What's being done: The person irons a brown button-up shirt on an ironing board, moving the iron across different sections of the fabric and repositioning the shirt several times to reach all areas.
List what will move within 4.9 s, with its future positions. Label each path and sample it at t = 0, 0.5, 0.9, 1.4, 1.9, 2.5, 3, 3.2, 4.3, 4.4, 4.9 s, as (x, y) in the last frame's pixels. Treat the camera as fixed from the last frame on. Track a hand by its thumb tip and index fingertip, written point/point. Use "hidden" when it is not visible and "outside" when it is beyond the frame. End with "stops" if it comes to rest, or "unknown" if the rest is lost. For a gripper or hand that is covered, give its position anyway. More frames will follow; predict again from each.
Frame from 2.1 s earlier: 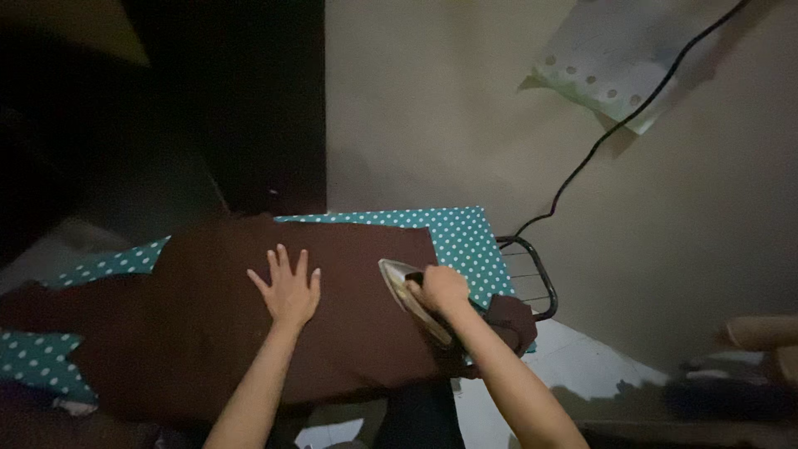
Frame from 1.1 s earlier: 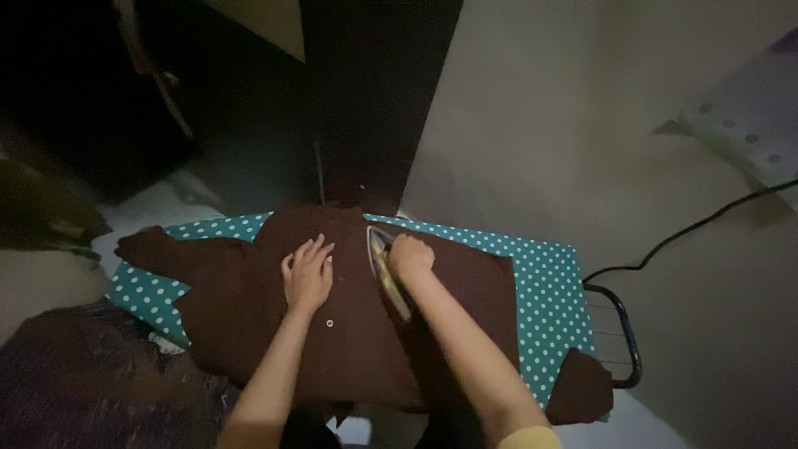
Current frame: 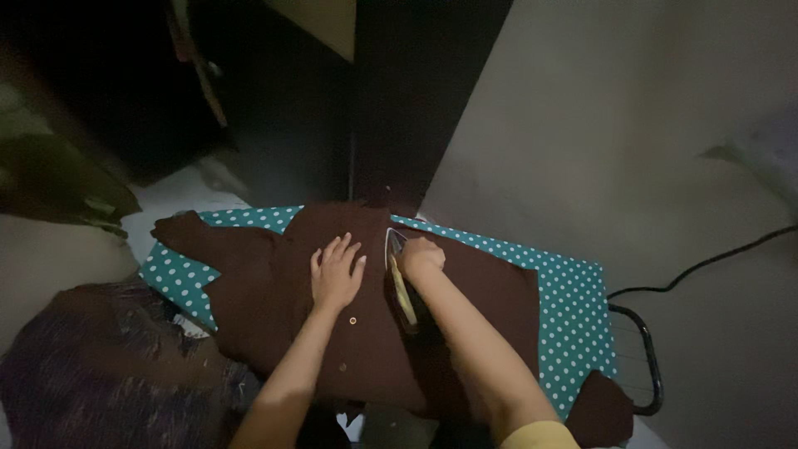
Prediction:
black and silver clothes iron: (409, 282) (404, 275) (407, 332) (416, 301) (409, 271) (407, 274) (464, 295) (503, 311) (402, 300) (409, 310) (510, 312)
right hand: (404, 254)/(416, 254) (402, 247)/(414, 245) (391, 313)/(415, 315) (411, 281)/(426, 284) (412, 249)/(419, 245) (408, 255)/(415, 254) (468, 270)/(479, 278) (511, 282)/(523, 284) (396, 275)/(410, 277) (408, 283)/(422, 288) (510, 285)/(527, 289)

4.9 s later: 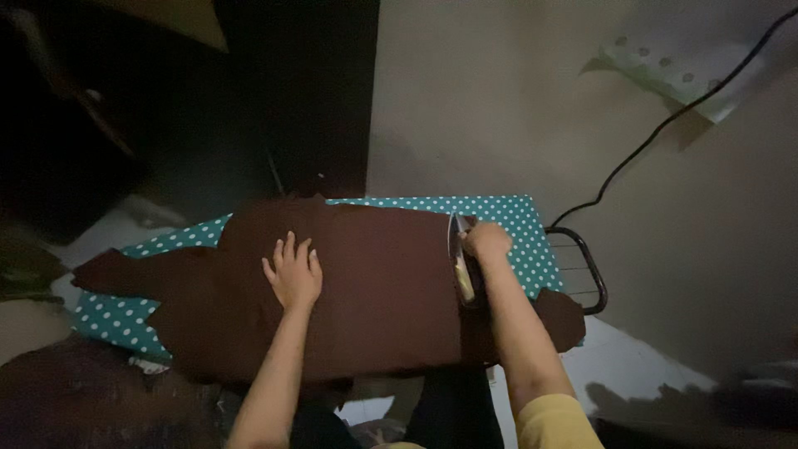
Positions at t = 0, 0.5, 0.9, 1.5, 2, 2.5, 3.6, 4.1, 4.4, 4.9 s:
black and silver clothes iron: (468, 259) (443, 266) (423, 277) (388, 302) (468, 256) (501, 311) (589, 261) (586, 264) stops
left hand: (312, 254)/(305, 240) (311, 253)/(305, 240) (312, 253)/(305, 238) (315, 253)/(307, 239) (315, 255)/(306, 241) (364, 257)/(345, 238) (424, 244)/(417, 232) (401, 235)/(400, 219) (379, 231)/(377, 212) (326, 231)/(326, 206)
right hand: (461, 234)/(478, 234) (431, 242)/(452, 243) (413, 263)/(433, 259) (369, 284)/(390, 279) (456, 230)/(475, 231) (468, 290)/(490, 287) (554, 245)/(575, 249) (553, 248)/(575, 248) (507, 237)/(513, 240) (462, 273)/(479, 268)

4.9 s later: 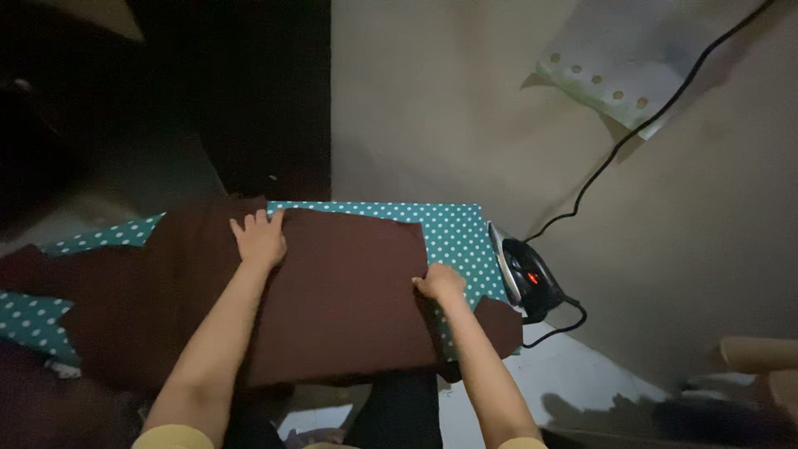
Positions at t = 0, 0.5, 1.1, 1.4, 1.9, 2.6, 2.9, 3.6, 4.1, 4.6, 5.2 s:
brown button-up shirt: (268, 297) (300, 287) (280, 295) (278, 294) (298, 254) (311, 258) (353, 266) (382, 264) (380, 270) (379, 276) (304, 287)
left hand: (277, 235)/(278, 210) (277, 188)/(279, 175) (252, 224)/(237, 215) (274, 255)/(263, 242) (229, 266)/(194, 247) (266, 294)/(264, 276) (375, 345)/(374, 343) (263, 241)/(252, 240) (268, 224)/(238, 225) (273, 222)/(249, 197) (161, 278)/(113, 276)
right hand: (414, 279)/(433, 274) (478, 166)/(478, 173) (416, 230)/(424, 227) (409, 304)/(430, 312) (466, 201)/(485, 199) (357, 280)/(353, 277) (438, 289)/(438, 285) (303, 318)/(304, 278) (344, 326)/(330, 319) (360, 286)/(368, 280) (310, 287)/(316, 278)

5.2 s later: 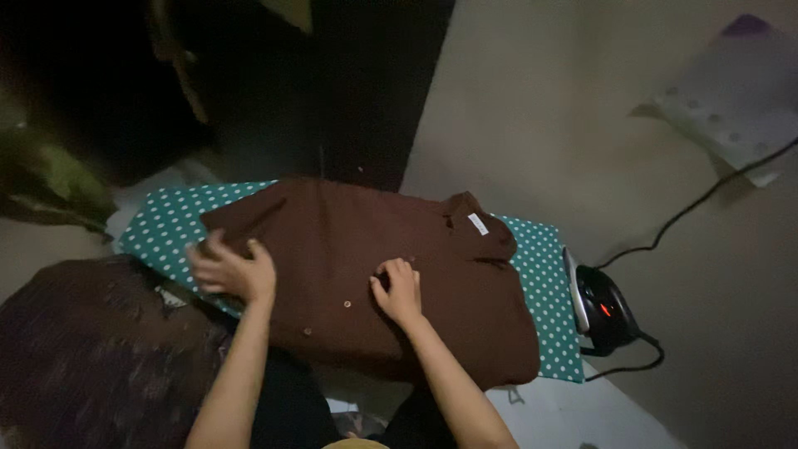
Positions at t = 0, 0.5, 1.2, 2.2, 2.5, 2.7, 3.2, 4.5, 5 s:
brown button-up shirt: (368, 277) (370, 277) (352, 275) (396, 281) (395, 278) (394, 283) (399, 274) (345, 277) (346, 280)
left hand: (250, 242)/(214, 232) (382, 231)/(379, 217) (402, 202)/(402, 199) (281, 231)/(270, 232) (270, 252)/(260, 252) (269, 283)/(264, 281) (286, 243)/(266, 243) (159, 226)/(94, 223) (348, 250)/(342, 240)
right hand: (375, 278)/(382, 271) (511, 281)/(539, 283) (511, 253)/(515, 255) (338, 278)/(344, 273) (350, 281)/(354, 269) (363, 293)/(364, 288) (374, 286)/(386, 286) (233, 285)/(239, 283) (420, 249)/(426, 246)

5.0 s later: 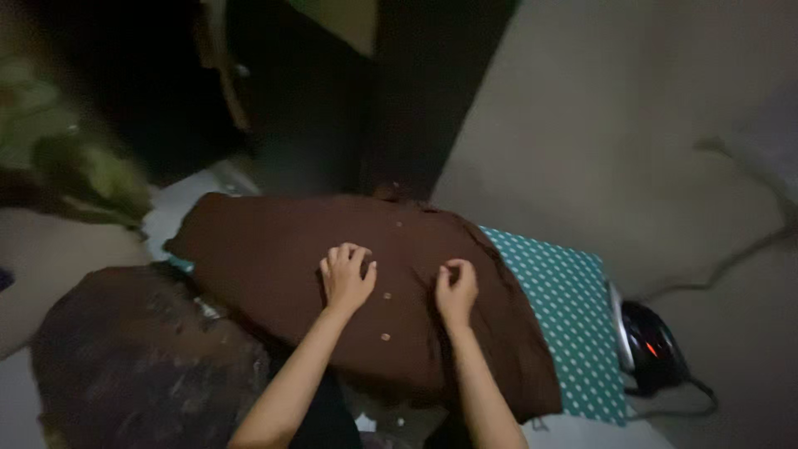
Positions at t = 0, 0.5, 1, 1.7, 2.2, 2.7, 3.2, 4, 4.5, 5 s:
brown button-up shirt: (368, 297) (352, 290) (364, 291) (364, 284) (365, 292) (381, 296) (384, 301) (391, 296) (396, 295) (380, 285)
left hand: (371, 265)/(365, 255) (412, 278)/(404, 257) (401, 279)/(394, 257) (378, 289)/(383, 277) (430, 245)/(435, 234) (445, 251)/(437, 225) (419, 219)/(413, 204) (421, 217)/(415, 211) (420, 199)/(426, 185) (417, 286)/(410, 273)
right hand: (444, 269)/(450, 266) (541, 339)/(547, 337) (553, 271)/(575, 266) (521, 380)/(533, 375) (559, 280)/(574, 261) (591, 254)/(599, 260) (516, 270)/(521, 256) (567, 267)/(571, 268) (574, 260)/(583, 258) (539, 320)/(553, 319)

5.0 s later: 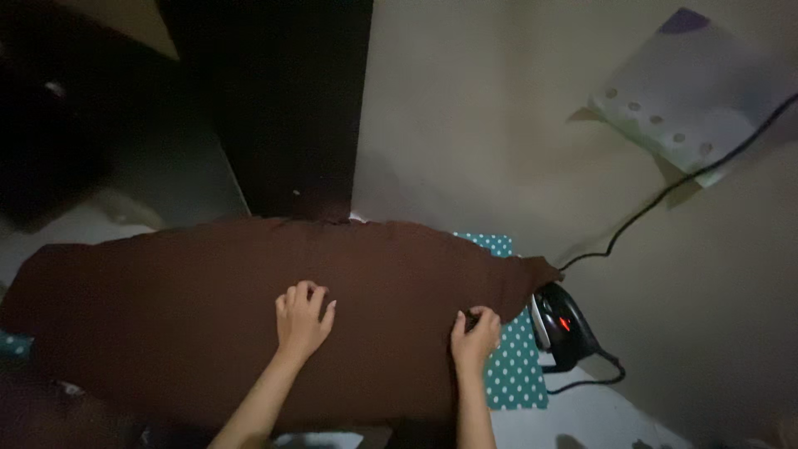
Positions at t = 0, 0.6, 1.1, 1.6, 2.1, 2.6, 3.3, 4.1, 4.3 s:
black and silver clothes iron: (561, 324) (561, 324) (561, 324) (561, 324) (562, 327) (571, 336) (447, 332) (455, 310) (455, 312)
brown button-up shirt: (274, 318) (269, 321) (266, 322) (289, 319) (289, 319) (289, 319) (289, 319) (301, 320) (302, 316)
left hand: (329, 305)/(321, 292) (325, 309)/(324, 299) (387, 288)/(388, 264) (375, 275)/(361, 242) (397, 304)/(389, 267) (400, 303)/(393, 267) (394, 281)/(386, 259) (420, 260)/(416, 241) (420, 253)/(410, 248)
right hand: (462, 315)/(475, 311) (476, 337)/(484, 343) (385, 303)/(400, 277) (425, 275)/(457, 254) (554, 301)/(577, 295) (581, 324)/(593, 333) (444, 306)/(456, 314) (454, 279)/(470, 263) (453, 281)/(468, 270)

